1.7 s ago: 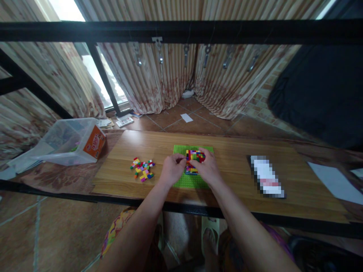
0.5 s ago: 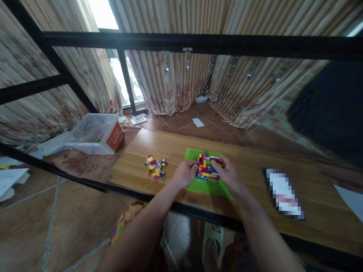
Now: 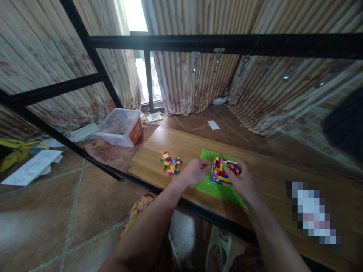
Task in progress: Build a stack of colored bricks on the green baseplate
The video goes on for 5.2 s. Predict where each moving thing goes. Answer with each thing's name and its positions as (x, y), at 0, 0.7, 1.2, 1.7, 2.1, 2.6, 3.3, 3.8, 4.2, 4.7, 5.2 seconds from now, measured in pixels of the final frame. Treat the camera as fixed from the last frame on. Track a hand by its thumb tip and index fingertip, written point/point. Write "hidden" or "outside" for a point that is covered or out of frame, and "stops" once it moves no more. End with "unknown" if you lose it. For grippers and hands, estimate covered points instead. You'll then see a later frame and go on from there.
small yellow brick: hidden hidden hidden (214, 161) (223, 161) (225, 163) (217, 168) (217, 169) hidden hidden hidden
left hand: (208, 167)/(213, 171) (176, 176)/(178, 171) (179, 170)/(181, 169) (217, 166)/(213, 162) (225, 165)/(221, 163) (225, 167)/(223, 166) (215, 172)/(217, 173) (216, 175)/(220, 175) (216, 175)/(221, 177) (216, 175)/(221, 176) (218, 176)/(223, 178)
right hand: (226, 167)/(235, 160) (227, 166)/(233, 160) (228, 165)/(233, 160) (222, 163)/(218, 162) (224, 163)/(221, 163) (228, 164)/(225, 169) (218, 169)/(217, 167) (220, 169)/(221, 166) (221, 169)/(223, 163) stops

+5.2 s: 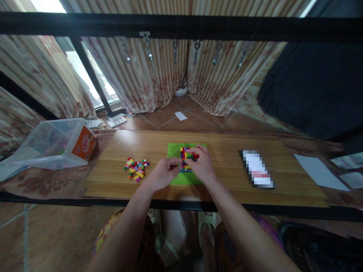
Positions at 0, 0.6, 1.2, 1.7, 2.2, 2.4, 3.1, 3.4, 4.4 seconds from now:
small lime brick: hidden (177, 163) (177, 156) (179, 156) (180, 157) (180, 156) (181, 154) (181, 155) (180, 160)
left hand: (183, 168)/(188, 169) (180, 169)/(183, 163) (180, 167)/(183, 157) (182, 163)/(182, 157) (182, 159)/(181, 160) (182, 158)/(181, 160) (183, 157)/(181, 159) (184, 158)/(182, 161) (176, 165)/(180, 165)
right hand: (187, 159)/(187, 153) (187, 158)/(187, 152) (180, 158)/(178, 157) (181, 157)/(178, 159) (182, 157)/(180, 159) (182, 157)/(181, 159) (182, 155)/(181, 158) (183, 155)/(181, 159) (182, 160)/(181, 162)

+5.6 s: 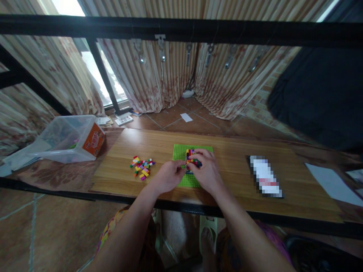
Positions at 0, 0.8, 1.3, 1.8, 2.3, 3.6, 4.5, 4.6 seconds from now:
small blue brick: hidden hidden hidden (181, 163) (183, 163) (187, 163) stops
left hand: (184, 171)/(188, 174) (185, 171)/(188, 175) (186, 172)/(189, 174) (183, 168)/(185, 168) (184, 167)/(183, 165) (186, 168)/(187, 168) (188, 164)/(186, 168) (188, 164)/(186, 168)
right hand: (190, 162)/(188, 160) (192, 160)/(189, 154) (191, 161)/(189, 153) (206, 151)/(204, 148) (204, 151)/(201, 150) (192, 163)/(193, 153) stops

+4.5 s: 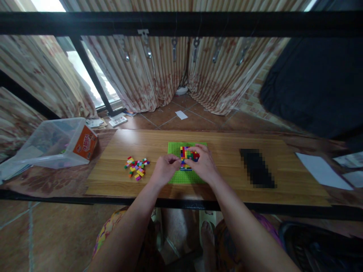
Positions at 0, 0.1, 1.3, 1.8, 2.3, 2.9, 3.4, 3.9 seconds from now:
left hand: (182, 161)/(181, 165) (182, 162)/(181, 165) (185, 158)/(183, 162) (189, 168)/(184, 157) (184, 169)/(184, 162) (176, 162)/(178, 152) (180, 155)/(180, 152) (190, 163)/(177, 150)
right hand: (186, 160)/(187, 151) (186, 160)/(187, 151) (194, 153)/(192, 149) (197, 151)/(197, 147) (195, 152)/(196, 148) (195, 154)/(197, 157) (193, 148)/(191, 149) (193, 154)/(191, 147)

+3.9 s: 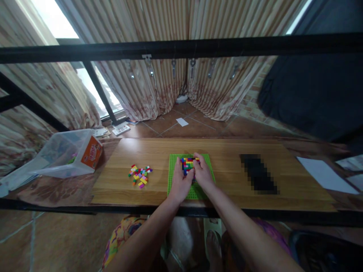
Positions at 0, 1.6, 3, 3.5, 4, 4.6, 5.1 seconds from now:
left hand: (192, 169)/(180, 157) (194, 166)/(181, 155) (194, 171)/(181, 159) (192, 168)/(180, 157) (184, 165)/(179, 157) (188, 166)/(180, 157) (177, 164)/(174, 156)

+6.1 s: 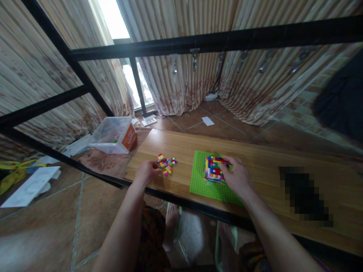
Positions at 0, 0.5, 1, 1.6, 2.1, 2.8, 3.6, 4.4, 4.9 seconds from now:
small green brick: hidden (174, 158) (213, 158) (217, 157) (208, 153) (208, 155) (209, 154) (209, 152) (218, 157)
left hand: (160, 171)/(159, 172) (174, 162)/(174, 163) (215, 161)/(213, 160) (217, 156)/(213, 158) (206, 156)/(210, 156) (206, 157)/(212, 156) (209, 156)/(210, 155) (211, 155)/(212, 153) (216, 158)/(216, 161)
right hand: (221, 163)/(220, 158) (223, 159)/(219, 155) (215, 161)/(212, 160) (221, 158)/(220, 157) (230, 157)/(231, 157) (231, 157)/(231, 156) (228, 159)/(228, 157) (225, 159)/(224, 158) (221, 160)/(220, 161)

